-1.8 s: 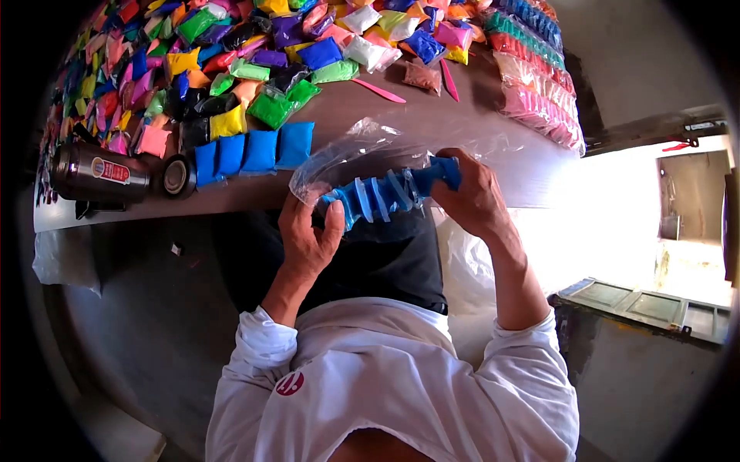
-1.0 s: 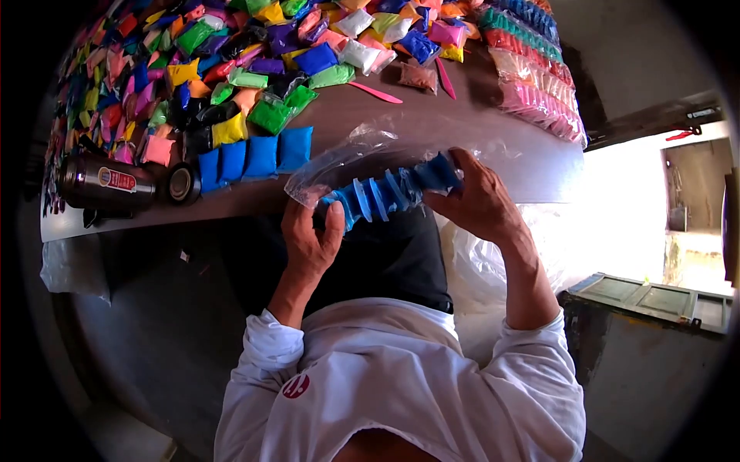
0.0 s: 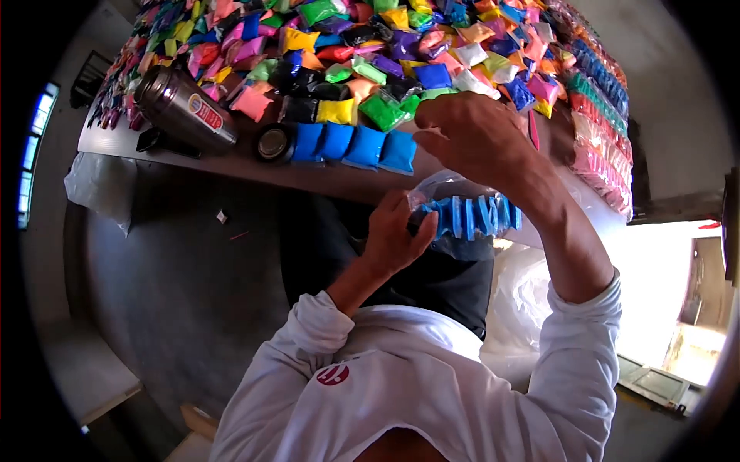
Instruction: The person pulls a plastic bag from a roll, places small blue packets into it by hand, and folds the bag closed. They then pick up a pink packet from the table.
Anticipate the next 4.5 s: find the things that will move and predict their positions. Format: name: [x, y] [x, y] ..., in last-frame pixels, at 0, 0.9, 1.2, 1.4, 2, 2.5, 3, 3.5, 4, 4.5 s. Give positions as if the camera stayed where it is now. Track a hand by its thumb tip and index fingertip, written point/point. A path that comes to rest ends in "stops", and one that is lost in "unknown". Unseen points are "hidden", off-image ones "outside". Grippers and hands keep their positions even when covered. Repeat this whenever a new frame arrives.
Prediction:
clear plastic bag of blue packets: [465, 210] [452, 217] [456, 214] [471, 205] [482, 206] [481, 204] [483, 203] [481, 208] [474, 196] [484, 201]
pair of small blue packets: [382, 150] [351, 146] [354, 132] [473, 107] [529, 205] [530, 209] [531, 209] [528, 209] [524, 205] [530, 208]
small blue packet: [335, 141] [335, 141] [335, 141] [335, 141] [335, 141] [335, 141] [335, 141] [335, 141] [317, 141] [560, 221]
left hand: [432, 213]/[423, 198] [436, 219]/[425, 198] [436, 217]/[429, 195] [432, 216]/[426, 200] [435, 218]/[429, 200] [436, 219]/[429, 201] [433, 219]/[427, 201] [426, 231]/[423, 205] [424, 229]/[422, 205] [431, 217]/[427, 195]
right hand: [423, 130]/[428, 117] [361, 166]/[359, 135] [359, 149]/[361, 110] [462, 139]/[474, 71] [530, 213]/[542, 199] [535, 218]/[541, 210] [618, 239]/[594, 226] [343, 182]/[346, 163] [327, 163]/[331, 152] [566, 238]/[574, 226]

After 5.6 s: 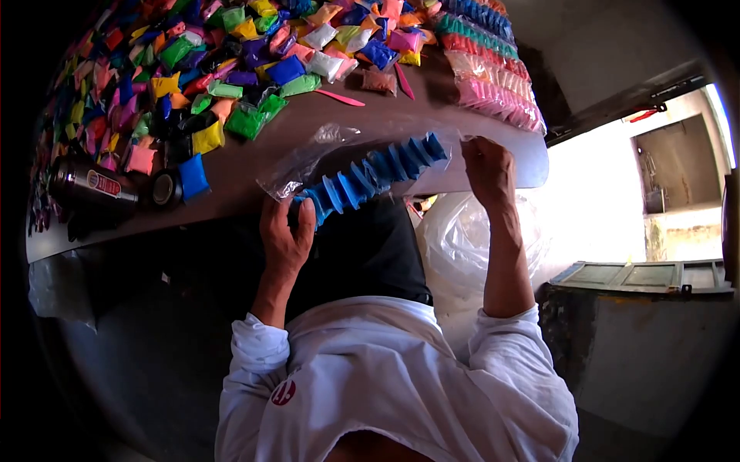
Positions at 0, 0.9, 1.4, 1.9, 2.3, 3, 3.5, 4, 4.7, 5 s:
small blue packet: [193, 177] [193, 177] [268, 172] [387, 173] [401, 158] [401, 159] [405, 161] hidden hidden hidden
left hand: [309, 202]/[301, 190] [320, 220]/[315, 200] [322, 220]/[313, 195] [312, 203]/[300, 187] [309, 202]/[302, 186] [309, 203]/[303, 189] [310, 202]/[302, 187] [311, 202]/[301, 183] [310, 203]/[301, 186] [307, 198]/[301, 189]
right hand: [465, 142]/[467, 146] [213, 214]/[213, 204] [196, 191]/[190, 173] [397, 186]/[408, 166] [411, 166]/[421, 156] [407, 166]/[413, 158] [405, 169]/[403, 149] [395, 172]/[367, 148] [486, 160]/[482, 140] [446, 174]/[455, 126]

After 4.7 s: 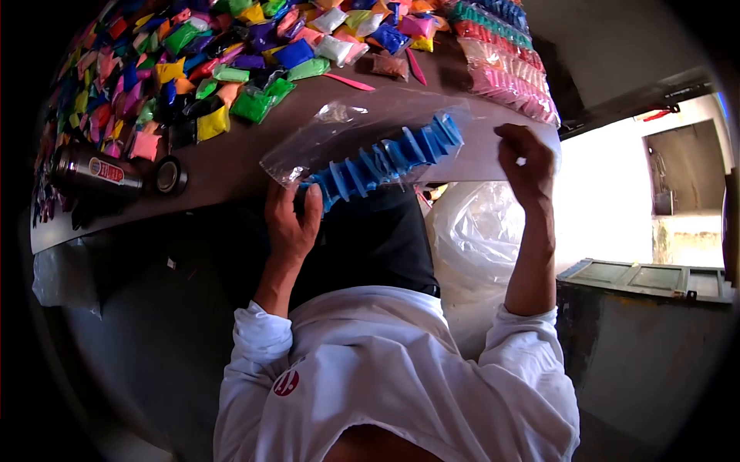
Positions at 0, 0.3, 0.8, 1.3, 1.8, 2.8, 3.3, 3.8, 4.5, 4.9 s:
clear plastic bag of blue packets: [370, 152] [371, 150] [367, 148] [362, 130] [365, 120] [354, 125] [354, 141] [365, 144] [365, 145] [371, 127]
left hand: [316, 189]/[308, 171] [313, 183]/[307, 175] [281, 146]/[288, 163] [261, 117]/[271, 125] [282, 112]/[286, 124] [316, 125]/[305, 124] [315, 117]/[307, 121] [322, 131]/[305, 132] [314, 121]/[302, 126] [312, 122]/[304, 128]
right hand: [500, 150]/[496, 128] [458, 163]/[468, 113] [439, 143]/[437, 118] [434, 121]/[441, 126] [415, 137]/[423, 92] [374, 137]/[370, 115] [339, 146]/[330, 121] [340, 132]/[331, 116] [330, 134]/[321, 123] [443, 85]/[435, 77]

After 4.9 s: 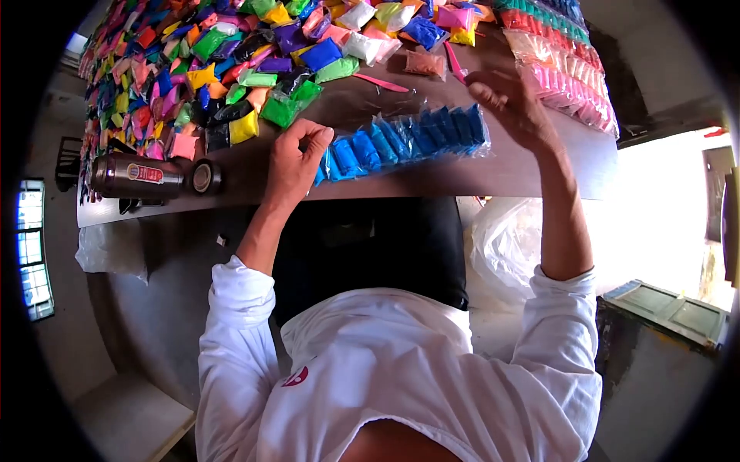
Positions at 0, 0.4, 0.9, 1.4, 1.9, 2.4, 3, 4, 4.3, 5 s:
clear plastic bag of blue packets: [395, 136] [390, 136] [381, 141] [369, 145] [389, 140] [387, 144] [381, 148] [381, 151] [379, 151] [379, 157]
left hand: [331, 132]/[325, 137] [330, 132]/[323, 138] [327, 131]/[322, 137] [325, 134]/[320, 138] [325, 135]/[319, 141] [324, 138]/[318, 144] [320, 140]/[316, 145] [317, 137]/[313, 139] [341, 133]/[328, 133] [347, 133]/[342, 135]
right hand: [473, 90]/[469, 78] [440, 125]/[445, 115] [392, 145]/[389, 122] [372, 152]/[374, 129] [453, 124]/[459, 110] [451, 127]/[448, 109] [415, 139]/[410, 120] [409, 134]/[410, 137] [409, 132]/[405, 134] [379, 134]/[380, 131]

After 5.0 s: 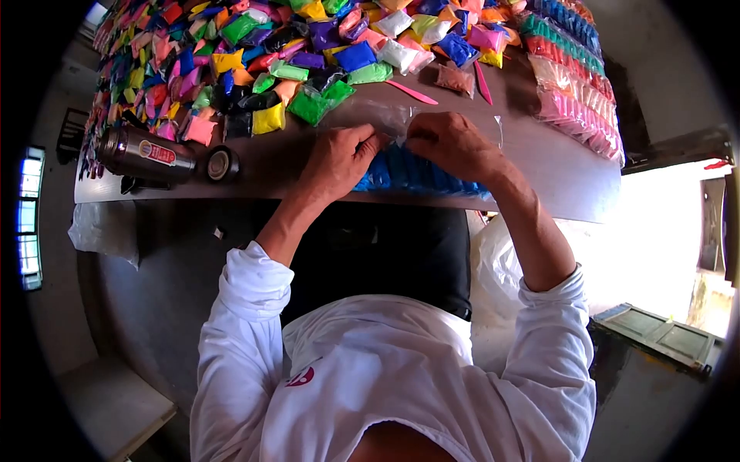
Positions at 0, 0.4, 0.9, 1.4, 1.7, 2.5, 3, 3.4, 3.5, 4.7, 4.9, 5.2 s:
left hand: [382, 137]/[375, 139] [378, 135]/[372, 141] [378, 135]/[367, 143] [394, 146]/[387, 140] [373, 138]/[366, 132] [393, 166]/[384, 161] [396, 165]/[385, 162] unknown
right hand: [414, 143]/[413, 140] [403, 145]/[398, 135] [401, 140]/[395, 136] [401, 141]/[396, 135] [401, 142]/[399, 137] [531, 135]/[530, 124] [495, 158]/[496, 144] [499, 167]/[497, 143] [496, 169]/[492, 150] [471, 164]/[470, 151] [452, 169]/[453, 154] [448, 162]/[446, 142]

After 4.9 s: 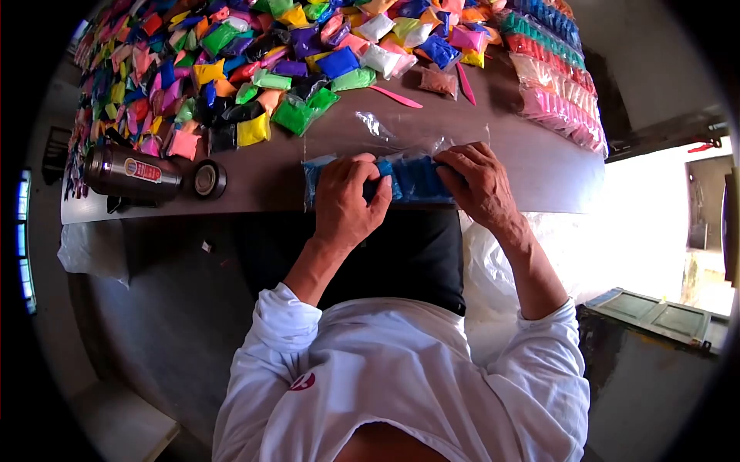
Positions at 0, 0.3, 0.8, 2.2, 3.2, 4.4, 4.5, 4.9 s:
clear plastic bag of blue packets: [400, 171] [398, 174] [393, 171] [394, 171] [395, 188] [391, 189] stops
left hand: [386, 180]/[374, 174] [386, 180]/[373, 173] [389, 179]/[374, 172] [384, 175]/[369, 174] [384, 176]/[376, 175] [299, 155]/[306, 173] [302, 157]/[307, 173] [280, 151]/[294, 168]
right hand: [441, 173]/[441, 157] [437, 166]/[434, 147] [416, 168]/[409, 154] [386, 128]/[381, 106] [409, 183]/[400, 174] [402, 196]/[397, 186] [402, 195]/[398, 186] [409, 193]/[400, 186]

